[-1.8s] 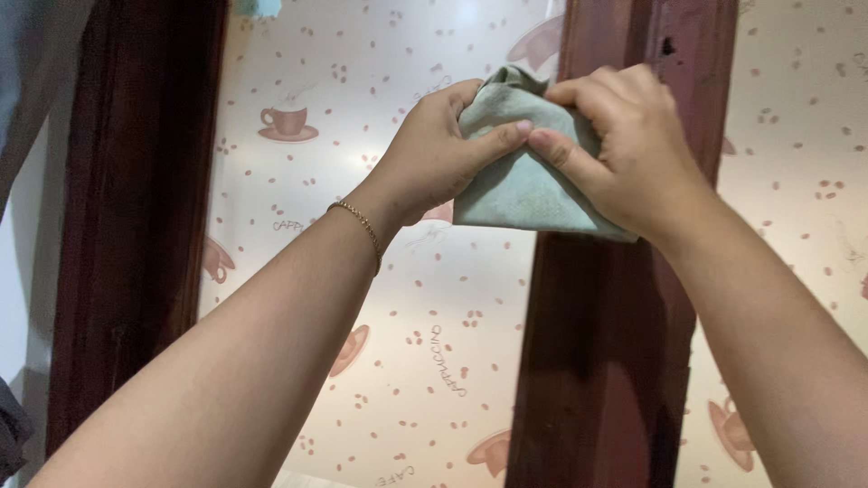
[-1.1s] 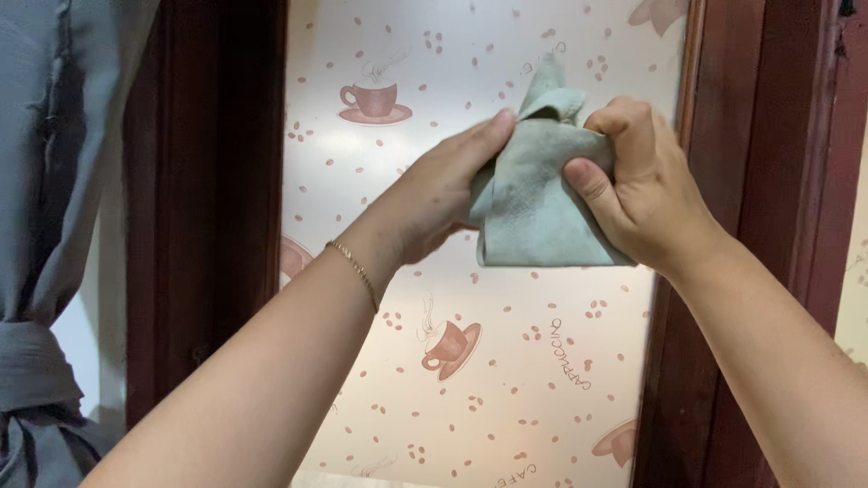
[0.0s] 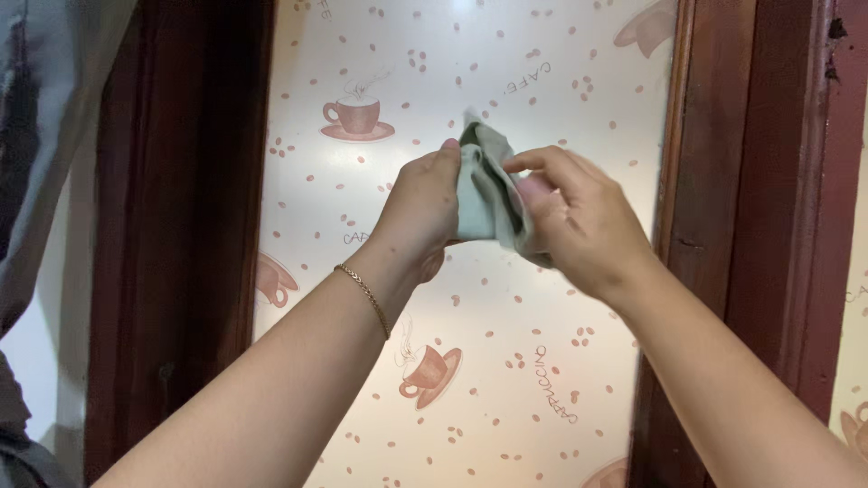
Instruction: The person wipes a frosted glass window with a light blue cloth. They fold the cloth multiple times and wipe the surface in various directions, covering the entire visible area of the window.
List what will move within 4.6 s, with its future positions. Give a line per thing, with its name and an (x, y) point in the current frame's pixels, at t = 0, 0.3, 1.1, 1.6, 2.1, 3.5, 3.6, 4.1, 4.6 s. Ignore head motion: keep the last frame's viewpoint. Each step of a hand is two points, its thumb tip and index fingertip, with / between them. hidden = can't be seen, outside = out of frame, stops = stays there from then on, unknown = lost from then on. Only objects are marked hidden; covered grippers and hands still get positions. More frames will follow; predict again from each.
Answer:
light blue cloth: (491, 190) (493, 213) (469, 220) (463, 223) (473, 214) (471, 249) (475, 245) (456, 273) (464, 217)
left hand: (457, 148)/(487, 167) (387, 115)/(410, 130) (385, 216)/(368, 197) (377, 193)/(363, 182) (377, 171)/(363, 145) (413, 213)/(443, 218) (417, 196)/(443, 215) (440, 181)/(440, 218) (431, 184)/(436, 181)
right hand: (513, 194)/(518, 176) (558, 191)/(567, 161) (592, 240)/(564, 216) (554, 239)/(569, 240) (562, 209)/(581, 189) (466, 250)/(455, 214) (485, 239)/(472, 198) (498, 279)/(482, 235) (513, 209)/(500, 191)

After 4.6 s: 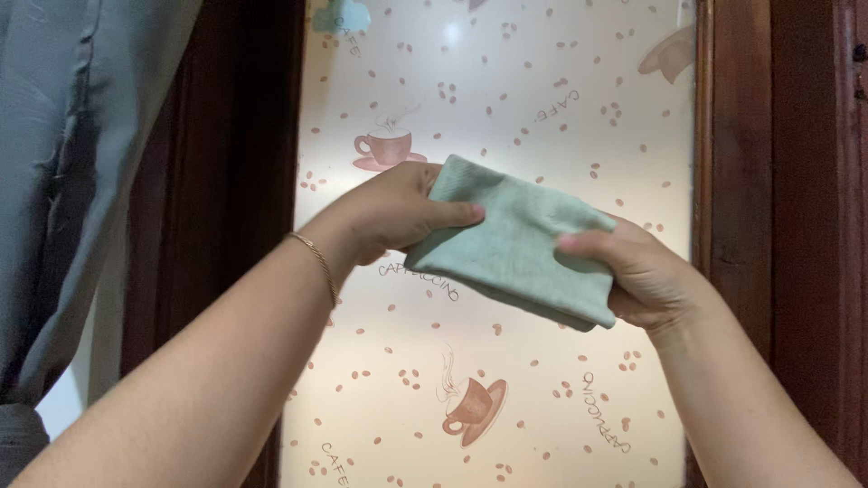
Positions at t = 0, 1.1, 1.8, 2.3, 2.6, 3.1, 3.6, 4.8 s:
light blue cloth: (515, 244) (504, 14) (499, 13) (504, 8) (502, 9) (598, 17) (630, 51) (366, 55)
left hand: (490, 212)/(486, 208) (455, 47)/outside (483, 56)/outside (495, 44)/outside (495, 46)/outside (576, 58)/(569, 4) (560, 92)/(611, 27) (343, 102)/(337, 34)
right hand: (568, 233)/(544, 215) outside (491, 53)/outside (511, 44)/outside (513, 47)/outside (619, 57)/(588, 15) (610, 99)/(620, 37) (379, 95)/(346, 44)

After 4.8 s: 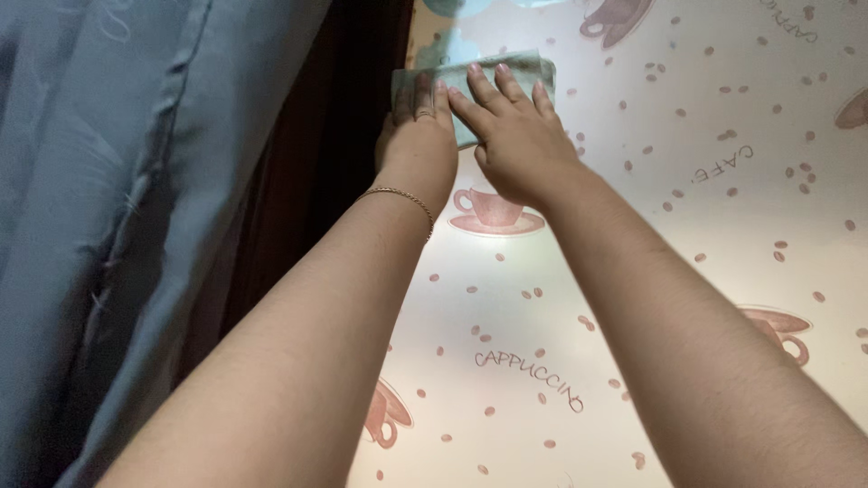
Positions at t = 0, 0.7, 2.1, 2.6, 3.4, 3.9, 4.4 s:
light blue cloth: (468, 100) (593, 141) (795, 227) (572, 187) (462, 192) (542, 230) (691, 244)
left hand: (432, 152)/(435, 78) (603, 201)/(584, 166) (727, 231)/(776, 200) (504, 223)/(549, 159) (436, 255)/(428, 181) (545, 322)/(521, 250) (673, 382)/(667, 264)
right hand: (480, 146)/(448, 88) (629, 186)/(594, 157) (758, 295)/(785, 227) (543, 243)/(561, 169) (501, 221)/(442, 194) (614, 257)/(525, 248) (763, 283)/(677, 256)

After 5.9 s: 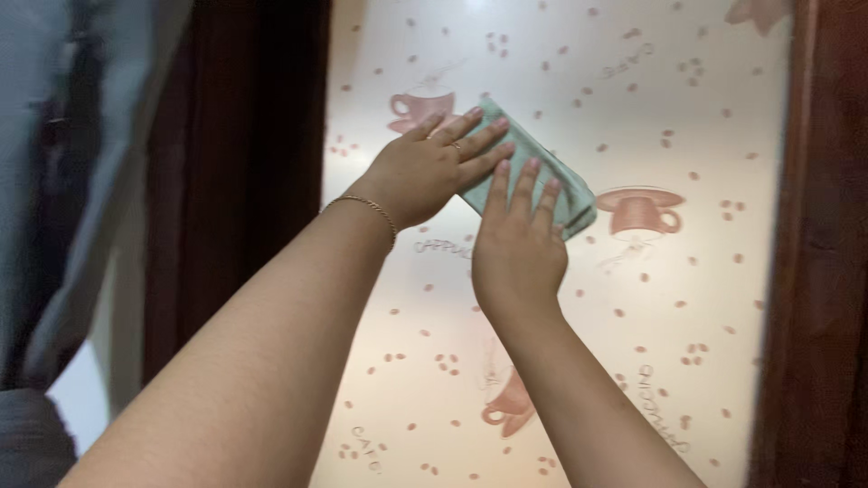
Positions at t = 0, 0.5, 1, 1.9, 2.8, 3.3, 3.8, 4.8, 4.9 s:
light blue cloth: (521, 171) (413, 148) (421, 182) (633, 210) (667, 262) (477, 233) (396, 220) (548, 276) (574, 279)
left hand: (443, 172)/(509, 146) (354, 177)/(390, 125) (400, 246)/(387, 189) (630, 269)/(614, 226) (612, 264)/(657, 234) (397, 233)/(464, 208) (342, 254)/(357, 199) (530, 336)/(525, 275) (554, 342)/(547, 279)
right hand: (495, 225)/(509, 161) (411, 190)/(399, 140) (463, 216)/(411, 191) (695, 242)/(632, 221) (646, 323)/(653, 263) (456, 294)/(463, 228) (412, 254)/(381, 213) (602, 301)/(536, 283) (625, 305)/(564, 285)

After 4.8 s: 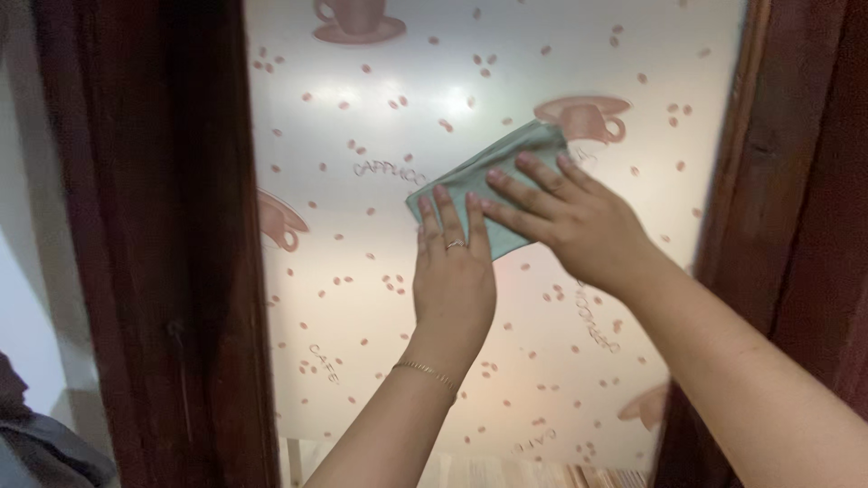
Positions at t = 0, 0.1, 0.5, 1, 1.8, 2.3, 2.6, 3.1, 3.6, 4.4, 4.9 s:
light blue cloth: (491, 190) (517, 192) (620, 219) (614, 252) (407, 223) (346, 217) (328, 232) (402, 278) (571, 280) (566, 323) (444, 292)
left hand: (476, 251)/(468, 190) (500, 255)/(492, 194) (583, 270)/(599, 209) (543, 258)/(602, 235) (330, 231)/(397, 209) (294, 247)/(322, 198) (303, 286)/(302, 232) (402, 356)/(388, 289) (543, 348)/(551, 282) (525, 320)/(567, 314) (406, 287)/(445, 284)
right hand: (544, 213)/(476, 196) (565, 216)/(503, 197) (664, 253)/(614, 216) (600, 314)/(594, 254) (404, 278)/(390, 224) (369, 254)/(323, 214) (356, 256)/(313, 242) (444, 318)/(390, 292) (619, 299)/(561, 284) (542, 385)/(557, 327) (428, 354)/(437, 293)

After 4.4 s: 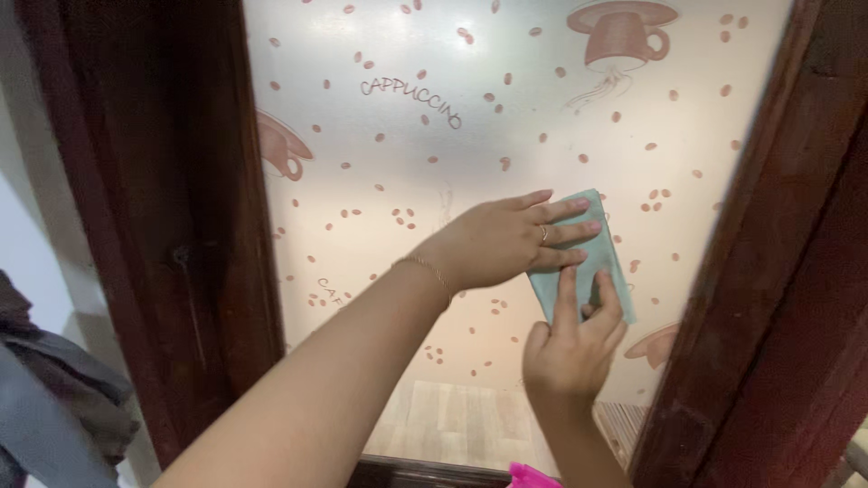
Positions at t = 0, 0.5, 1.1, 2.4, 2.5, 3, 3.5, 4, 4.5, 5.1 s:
light blue cloth: (580, 264) (456, 230) (351, 204) (585, 289) (610, 296) (607, 328) (498, 332) (437, 305) (359, 274) (395, 325)
left hand: (538, 260)/(583, 255) (418, 223)/(458, 222) (287, 227)/(327, 183) (564, 357)/(567, 297) (583, 357)/(595, 299) (547, 341)/(593, 320) (458, 334)/(499, 329) (398, 314)/(436, 311) (290, 290)/(344, 259) (388, 391)/(383, 331)
right hand: (552, 325)/(572, 268) (438, 292)/(449, 231) (371, 241)/(330, 198) (635, 343)/(577, 294) (651, 345)/(607, 298) (614, 387)/(601, 334) (490, 380)/(498, 339) (429, 363)/(435, 316) (371, 322)/(346, 273) (417, 353)/(392, 334)

